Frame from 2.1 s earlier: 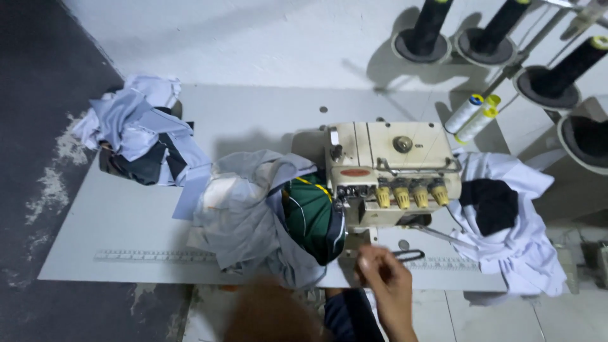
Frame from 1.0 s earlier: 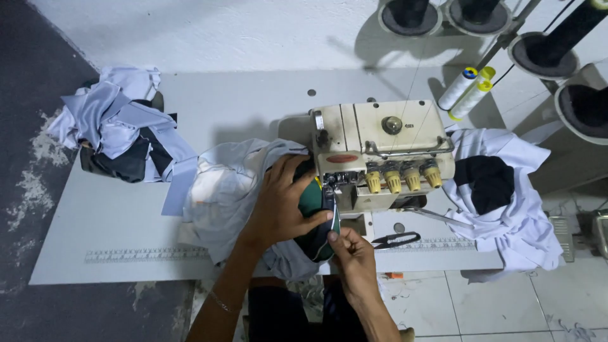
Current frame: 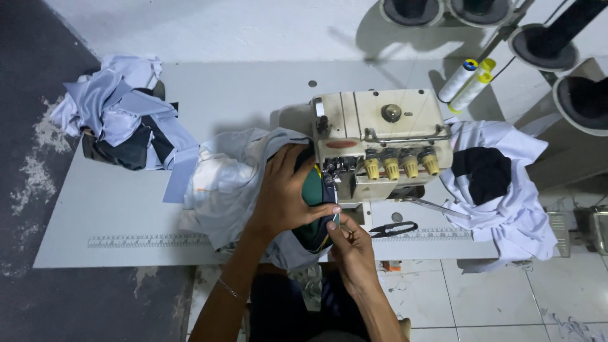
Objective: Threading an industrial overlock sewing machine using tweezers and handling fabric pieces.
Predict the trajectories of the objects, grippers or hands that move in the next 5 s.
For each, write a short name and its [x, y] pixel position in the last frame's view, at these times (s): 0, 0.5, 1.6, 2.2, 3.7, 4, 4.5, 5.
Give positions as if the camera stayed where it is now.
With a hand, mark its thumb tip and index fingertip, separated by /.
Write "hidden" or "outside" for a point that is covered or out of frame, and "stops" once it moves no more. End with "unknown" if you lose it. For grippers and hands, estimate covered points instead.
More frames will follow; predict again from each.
light grey and green jersey with navy collar band: [255, 195] [256, 192] [278, 218] [274, 190] [258, 203] [260, 198] [260, 196] [255, 180]
left hand: [340, 207]/[321, 157] [335, 202]/[320, 147] [283, 200]/[274, 205] [259, 274]/[266, 257] [278, 246]/[304, 256] [307, 247]/[343, 248] [317, 248]/[337, 256] [268, 198]/[276, 201]
right hand: [328, 223]/[325, 217] [327, 223]/[320, 214] [332, 237]/[323, 206] [312, 303]/[300, 272] outside/[305, 314] outside/[338, 285] [324, 262]/[324, 232] [333, 237]/[333, 238]

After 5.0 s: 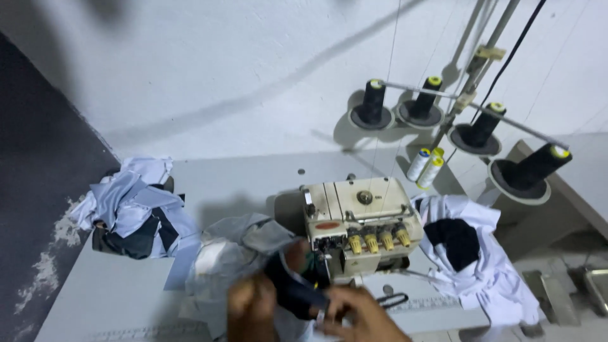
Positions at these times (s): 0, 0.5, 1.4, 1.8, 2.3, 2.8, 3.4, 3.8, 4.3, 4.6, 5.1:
light grey and green jersey with navy collar band: [255, 266] [249, 283] [247, 289] [250, 290] [264, 295] [270, 302] [252, 293] [253, 295] [265, 290] [262, 291] [262, 301]
left hand: [267, 282]/[274, 285] [277, 248]/[304, 239] [284, 227]/[324, 226] [294, 240]/[330, 239] [217, 205]/[284, 205] [249, 225]/[310, 224] [309, 255]/[335, 258] [315, 271]/[334, 283] [265, 303]/[273, 284] outside/[266, 341] outside
right hand: [327, 317]/[328, 319] [316, 307]/[316, 309] [323, 341]/[314, 332] outside/[319, 326] [313, 287]/[307, 275] [315, 292]/[310, 283] outside/[324, 336] outside/[331, 341] outside/[340, 290] outside/[329, 311] outside/[304, 340]

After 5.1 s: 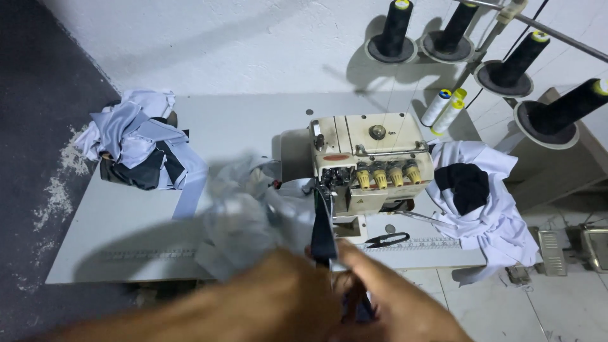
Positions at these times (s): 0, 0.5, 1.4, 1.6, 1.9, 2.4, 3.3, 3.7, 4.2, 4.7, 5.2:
light grey and green jersey with navy collar band: [266, 217] [269, 213] [269, 213] [271, 210] [270, 203] [261, 216] [265, 226] [267, 219] [268, 216] [267, 211] [270, 203]
left hand: [293, 328]/[285, 302] [328, 292]/[321, 294] [314, 295]/[292, 290] [266, 309]/[265, 309] [257, 285]/[250, 288] [211, 273]/[196, 289] [323, 307]/[287, 274] [296, 250]/[281, 225] [273, 258]/[279, 245] [277, 244]/[279, 236] [271, 212]/[282, 204]
right hand: [327, 333]/[308, 250] [326, 334]/[309, 278] [325, 306]/[325, 305] [331, 295]/[330, 274] [314, 277]/[310, 269] [291, 237]/[284, 230] [338, 269]/[335, 268] [335, 267]/[333, 266] [334, 266]/[333, 266] [334, 256]/[331, 256] [331, 238]/[327, 234]

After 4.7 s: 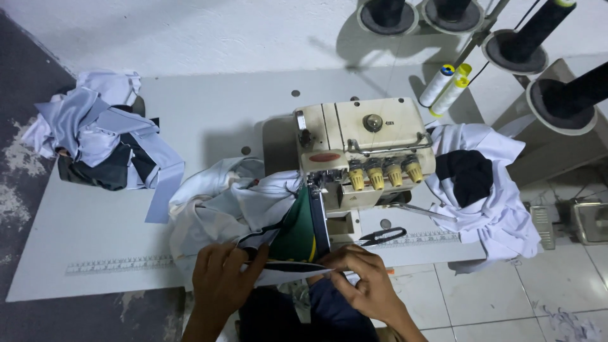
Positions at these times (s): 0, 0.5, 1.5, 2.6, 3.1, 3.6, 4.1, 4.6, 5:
light grey and green jersey with navy collar band: [249, 219] [252, 209] [245, 230] [242, 237] [241, 240] [233, 248] [240, 246] [235, 248] [259, 254]
left hand: [263, 253]/[265, 246] [255, 218]/[266, 209] [319, 318]/[305, 328] unknown
right hand: [327, 270]/[323, 271] [323, 245]/[319, 241] [321, 281]/[305, 275] [330, 319]/[325, 304] outside/[311, 315] outside/[327, 293] [347, 319]/[351, 286] [327, 315]/[317, 308] [311, 239]/[311, 230]

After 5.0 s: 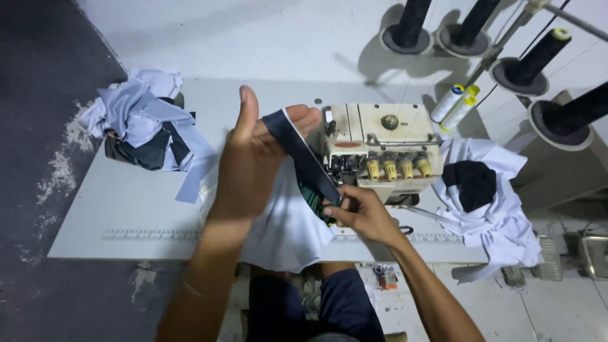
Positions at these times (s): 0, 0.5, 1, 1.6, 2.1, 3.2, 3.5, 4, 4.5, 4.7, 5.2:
light grey and green jersey with navy collar band: [283, 211] [260, 199] [269, 198] [272, 210] [270, 197] [273, 194] [255, 187] [260, 198] [264, 201] [266, 204] [268, 206]
left hand: [245, 95]/[308, 112] [332, 185]/[350, 197] [282, 230]/[284, 228] [291, 313]/[304, 311] [311, 279]/[318, 285] [263, 292]/[252, 305] [201, 288]/[214, 288] [179, 262]/[203, 260] [250, 297]/[246, 305] [271, 320]/[267, 308] [317, 213]/[319, 215]
right hand: [326, 212]/[325, 204] [355, 278]/[349, 191] [347, 314]/[338, 223] [341, 325]/[321, 225] [326, 341]/[307, 273] [292, 265]/[290, 260] [315, 228]/[319, 207] [338, 200]/[321, 200] [283, 277]/[281, 272] [310, 289]/[307, 287] [345, 303]/[349, 309]

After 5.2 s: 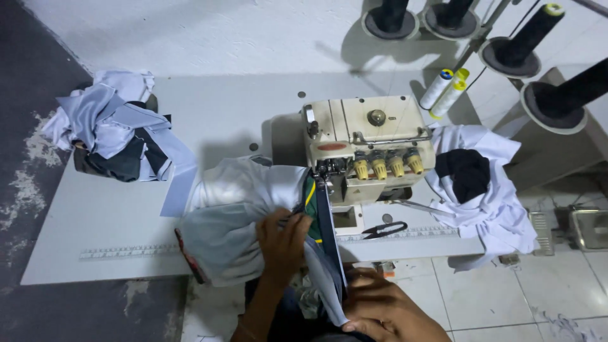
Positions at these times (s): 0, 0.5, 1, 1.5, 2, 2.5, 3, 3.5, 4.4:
light grey and green jersey with navy collar band: [252, 220] [255, 217] [262, 217] [264, 213] [260, 210] [261, 210] [266, 197] [257, 227] [267, 222]
left hand: [306, 221]/[309, 223] [318, 207]/[325, 208] [319, 208]/[331, 205] [307, 214]/[316, 205] [300, 225]/[315, 191] [290, 199]/[300, 196] [284, 161]/[293, 152] [208, 270]/[215, 239] [295, 339]/[283, 313]
right hand: [340, 325]/[345, 328] [344, 314]/[354, 323] [350, 312]/[352, 319] [346, 288]/[347, 295] [335, 271]/[340, 274] [331, 264]/[335, 265] [325, 229]/[321, 231] [318, 234]/[321, 228] [332, 314]/[311, 312]

